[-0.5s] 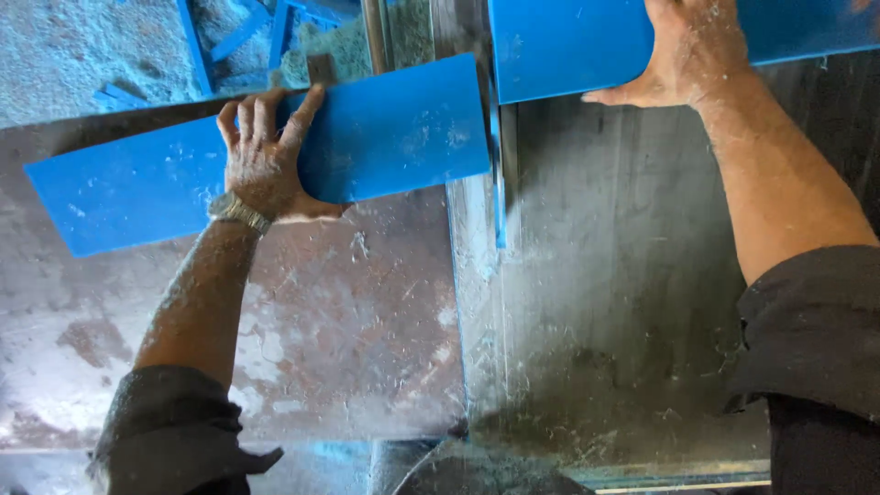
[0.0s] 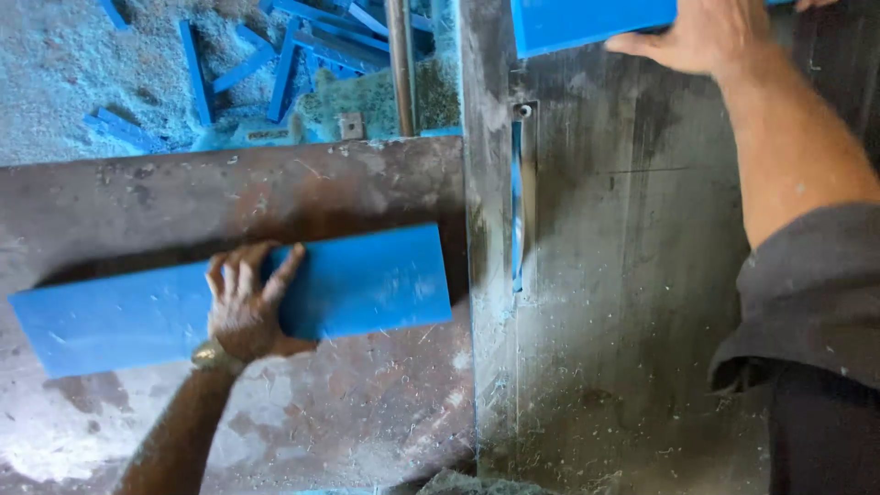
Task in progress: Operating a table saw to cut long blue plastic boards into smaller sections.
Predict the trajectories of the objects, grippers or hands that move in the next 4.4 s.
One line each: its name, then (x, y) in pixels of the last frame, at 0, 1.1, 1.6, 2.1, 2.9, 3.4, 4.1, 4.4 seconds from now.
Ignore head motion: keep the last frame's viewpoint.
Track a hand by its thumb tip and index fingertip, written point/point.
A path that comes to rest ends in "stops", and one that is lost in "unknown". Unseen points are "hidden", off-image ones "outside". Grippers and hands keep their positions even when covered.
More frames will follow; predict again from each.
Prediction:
long blue plastic board: (236, 300) (602, 470) (616, 465) (674, 448) (709, 409) (727, 349) (721, 340) (719, 329)
left hand: (312, 351)/(297, 246) outside/(669, 477) outside/(612, 480) outside/(654, 454) (661, 475)/(694, 404) (659, 409)/(708, 330) (703, 392)/(747, 304) (705, 384)/(744, 289)
right hand: (614, 68)/(654, 7) outside/(755, 469) (742, 494)/(776, 485) (815, 417)/(865, 395) (847, 449)/(866, 425) (827, 428)/outside (749, 372)/(818, 311) (741, 361)/(800, 292)

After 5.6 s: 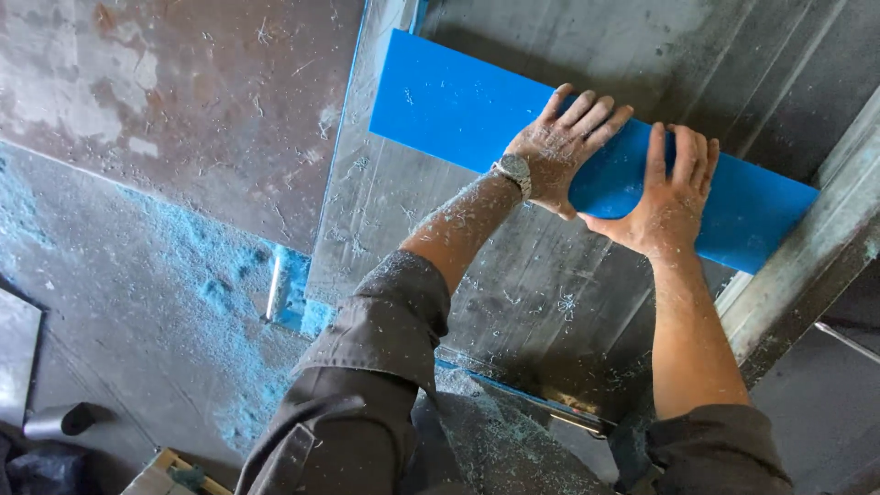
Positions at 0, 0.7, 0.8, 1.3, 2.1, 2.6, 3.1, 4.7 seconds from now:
long blue plastic board: (583, 148) (582, 131) (586, 128) (606, 109) (608, 86) (615, 64) (624, 47) hidden
left hand: (565, 220)/(628, 107) (570, 205)/(638, 87) (571, 201)/(640, 83) (579, 187)/(652, 63) (590, 160)/(674, 27) (600, 143)/(688, 7) (608, 129)/outside unknown
right hand: (587, 208)/(654, 125) (598, 193)/(672, 104) (597, 191)/(673, 101) (605, 173)/(677, 87) (619, 153)/(703, 50) (625, 133)/(716, 30) (631, 120)/(726, 11) (687, 83)/(740, 48)

